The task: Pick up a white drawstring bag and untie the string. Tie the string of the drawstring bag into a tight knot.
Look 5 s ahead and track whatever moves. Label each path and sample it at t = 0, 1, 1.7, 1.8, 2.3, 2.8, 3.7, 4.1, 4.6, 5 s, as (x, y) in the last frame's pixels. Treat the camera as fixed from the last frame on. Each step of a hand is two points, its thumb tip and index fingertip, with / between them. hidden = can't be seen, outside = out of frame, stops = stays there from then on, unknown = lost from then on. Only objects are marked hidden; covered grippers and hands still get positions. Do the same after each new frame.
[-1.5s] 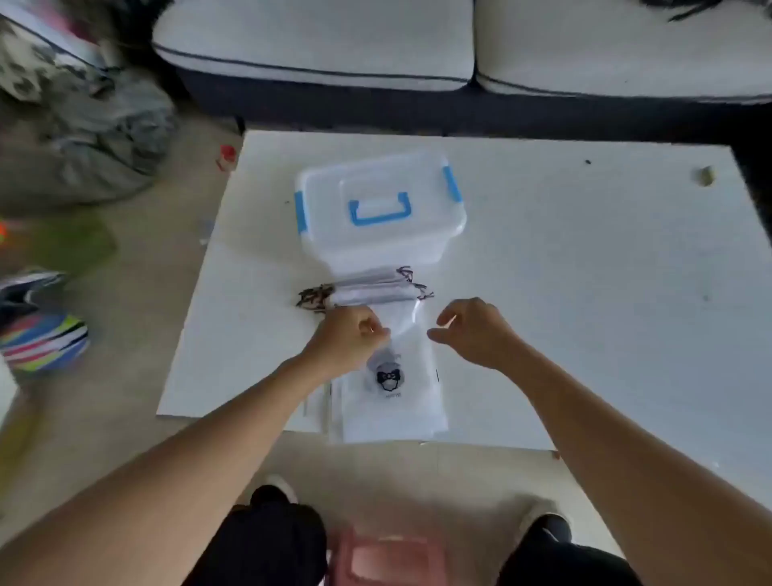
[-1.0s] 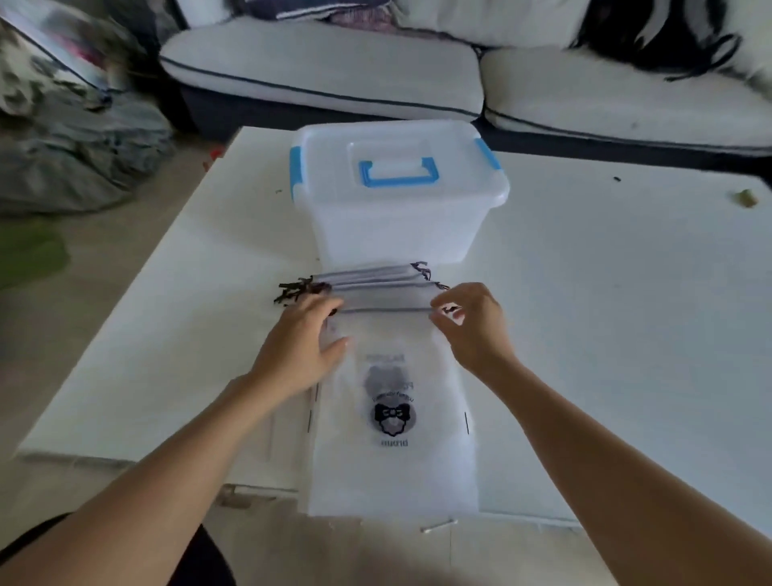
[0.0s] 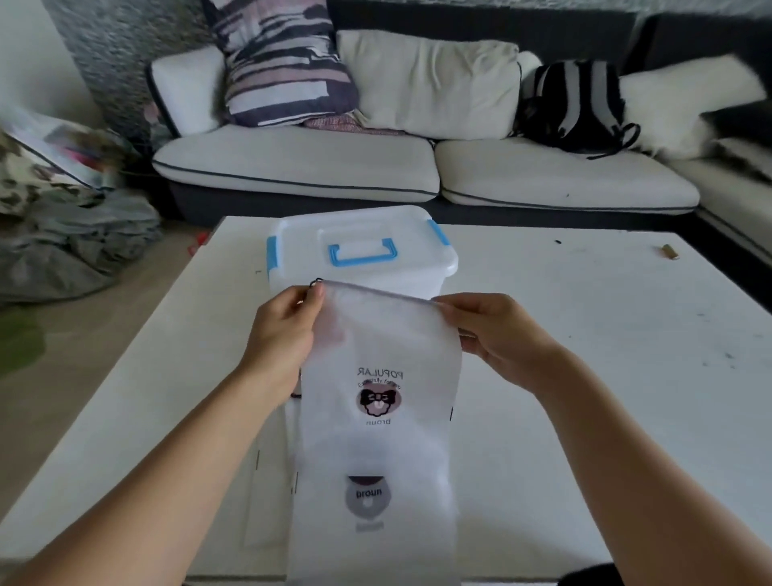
white drawstring bag with bear print: (379, 405) (396, 315) (371, 354) (375, 358) (395, 372) (375, 374) (418, 393) (423, 381) (400, 391) (407, 369)
left hand: (319, 282)/(330, 301) (247, 244)/(257, 242) (329, 238)/(343, 249) (327, 241)/(343, 251) (415, 287)/(391, 330) (388, 295)/(399, 308) (425, 304)/(443, 323) (407, 295)/(419, 304) (414, 309)/(429, 308) (398, 298)/(409, 294)
right hand: (442, 308)/(426, 308) (554, 272)/(548, 276) (389, 369)/(402, 371) (378, 392)/(401, 374) (412, 325)/(407, 344) (451, 318)/(460, 334) (434, 308)/(427, 302) (438, 303)/(433, 323) (423, 320)/(413, 340) (435, 296)/(435, 317)

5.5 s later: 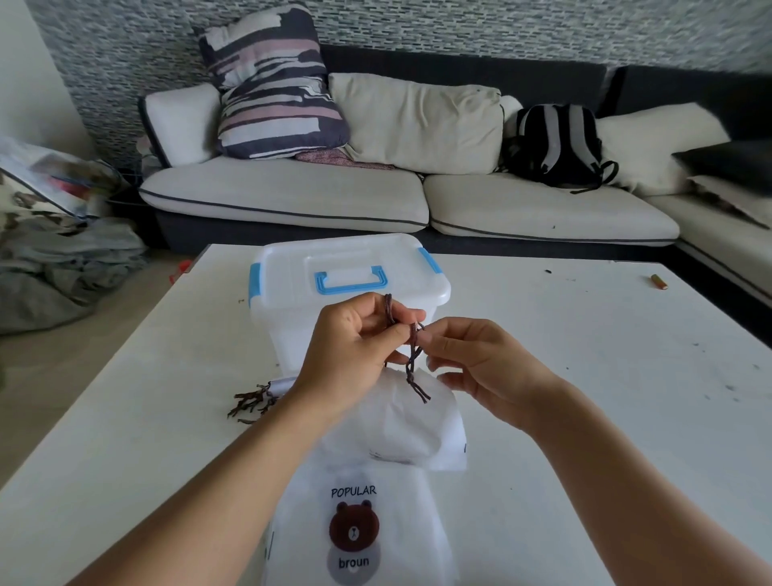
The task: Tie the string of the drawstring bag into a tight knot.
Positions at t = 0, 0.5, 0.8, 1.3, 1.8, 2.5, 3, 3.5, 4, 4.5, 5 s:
white drawstring bag with bear print: (404, 425) (401, 416) (420, 394) (442, 386) (409, 452) (433, 404) (440, 394) (437, 406) (442, 414) (448, 403) (452, 421)
left hand: (402, 325)/(407, 326) (384, 294)/(399, 302) (331, 287)/(346, 292) (346, 278)/(364, 292) (366, 288)/(387, 296) (396, 365)/(417, 330) (408, 367)/(399, 365) (414, 344)/(416, 366) (414, 340)/(426, 348) (415, 340)/(431, 348) (422, 342)/(432, 357)
right hand: (418, 342)/(415, 348) (471, 291)/(477, 312) (486, 297)/(499, 310) (484, 286)/(498, 307) (373, 428)/(392, 391) (412, 375)/(445, 385) (426, 353)/(468, 379) (412, 376)/(463, 383) (427, 337)/(421, 329) (429, 338)/(426, 342) (442, 318)/(432, 338)

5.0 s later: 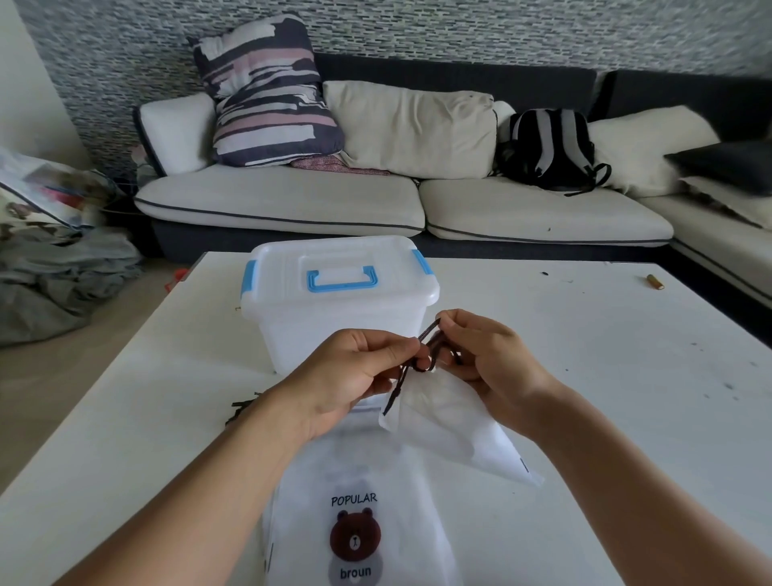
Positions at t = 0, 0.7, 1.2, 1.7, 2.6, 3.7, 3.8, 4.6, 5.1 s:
white drawstring bag with bear print: (452, 425) (457, 417) (451, 432) (451, 430) (461, 441) (446, 400) (445, 403) (451, 426) (459, 418)
left hand: (421, 345)/(431, 360) (416, 356)/(421, 346) (416, 362)/(423, 371) (410, 353)/(413, 364) (433, 367)/(436, 379) (407, 337)/(416, 351) (406, 338)/(415, 350) (426, 356)/(435, 363) (414, 346)/(420, 364)
right hand: (440, 321)/(431, 341) (436, 324)/(435, 335) (430, 324)/(423, 342) (427, 347)/(436, 368) (433, 337)/(426, 346) (445, 351)/(439, 353) (446, 354)/(439, 360) (436, 354)/(409, 353) (438, 352)/(442, 340)

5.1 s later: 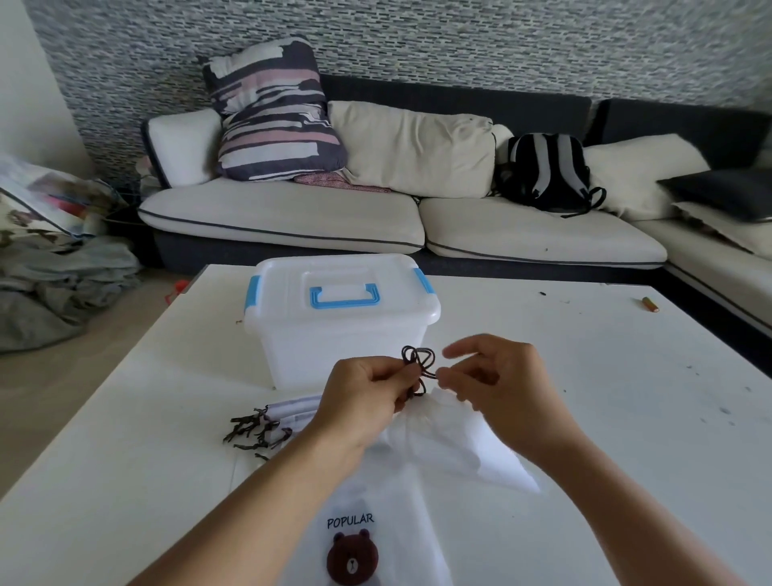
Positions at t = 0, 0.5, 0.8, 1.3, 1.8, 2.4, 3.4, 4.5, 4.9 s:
white drawstring bag with bear print: (461, 440) (455, 447) (456, 447) (468, 438) (473, 452) (467, 447) (481, 458) (465, 472) (454, 486)
left hand: (417, 366)/(422, 384) (434, 379)/(441, 391) (435, 381)/(441, 389) (419, 364)/(428, 373) (425, 368)/(436, 369) (435, 375)/(447, 374) (432, 372)/(444, 367) (429, 370)/(448, 373) (436, 364)/(450, 359)
right hand: (441, 372)/(445, 361) (443, 368)/(436, 379) (435, 378)/(423, 372) (442, 374)/(442, 377) (426, 387)/(427, 383) (438, 400)/(445, 391) (456, 377)/(457, 386) (434, 389)/(438, 387) (441, 385)/(442, 388)

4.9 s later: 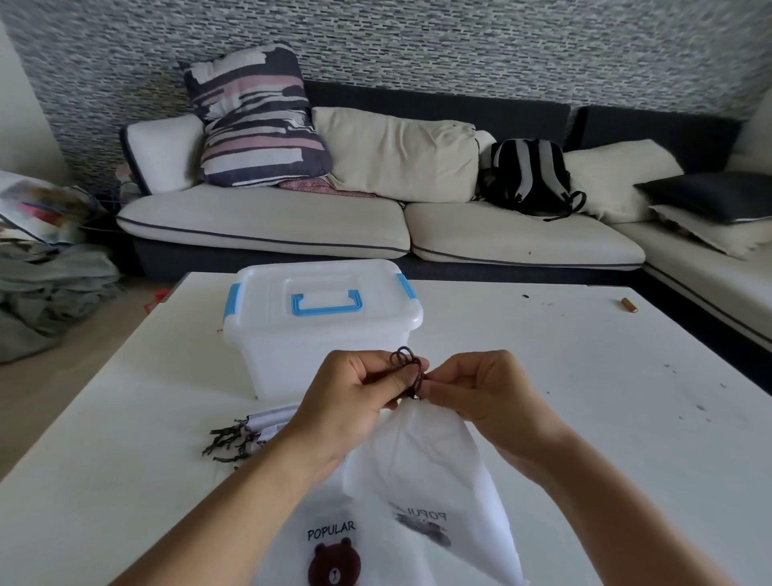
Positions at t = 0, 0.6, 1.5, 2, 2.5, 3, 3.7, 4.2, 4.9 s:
white drawstring bag with bear print: (434, 493) (423, 455) (473, 505) (466, 492) (454, 495) (460, 483) (462, 500) (466, 490) (467, 466)
left hand: (416, 370)/(429, 365) (410, 369)/(423, 370) (415, 368)/(429, 362) (409, 364)/(424, 352) (417, 371)/(428, 364) (412, 370)/(424, 360) (411, 373)/(420, 376) (407, 390)/(413, 360) (429, 378)/(427, 373)
right hand: (421, 391)/(422, 394) (419, 389)/(411, 381) (432, 368)/(438, 385) (441, 350)/(413, 348) (426, 374)/(414, 378) (430, 365)/(413, 394) (419, 389)/(417, 375) (424, 378)/(411, 389) (426, 378)/(415, 388)

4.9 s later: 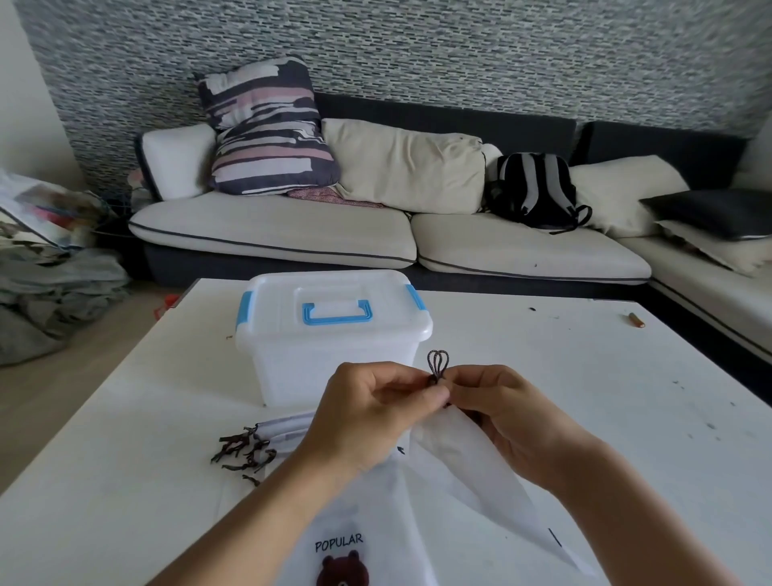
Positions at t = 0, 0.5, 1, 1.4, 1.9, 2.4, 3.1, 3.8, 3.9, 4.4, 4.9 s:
white drawstring bag with bear print: (480, 481) (481, 512) (472, 500) (458, 479) (468, 475) (480, 491) (456, 492) (475, 487) (473, 482) (476, 504) (465, 512)
left hand: (443, 391)/(441, 386) (425, 388)/(442, 406) (441, 399)/(447, 412) (441, 398)/(448, 407) (405, 401)/(406, 400) (377, 405)/(380, 392) (428, 413)/(434, 385) (416, 406)/(423, 387) (417, 404)/(423, 383) (426, 403)/(409, 372) (430, 403)/(404, 377)
right hand: (439, 390)/(429, 401) (434, 390)/(426, 409) (443, 398)/(438, 421) (438, 393)/(421, 407) (439, 397)/(437, 418) (433, 404)/(438, 428) (433, 406)/(437, 431) (438, 395)/(428, 411) (438, 390)/(422, 399) (441, 394)/(428, 411) (439, 398)/(421, 415)

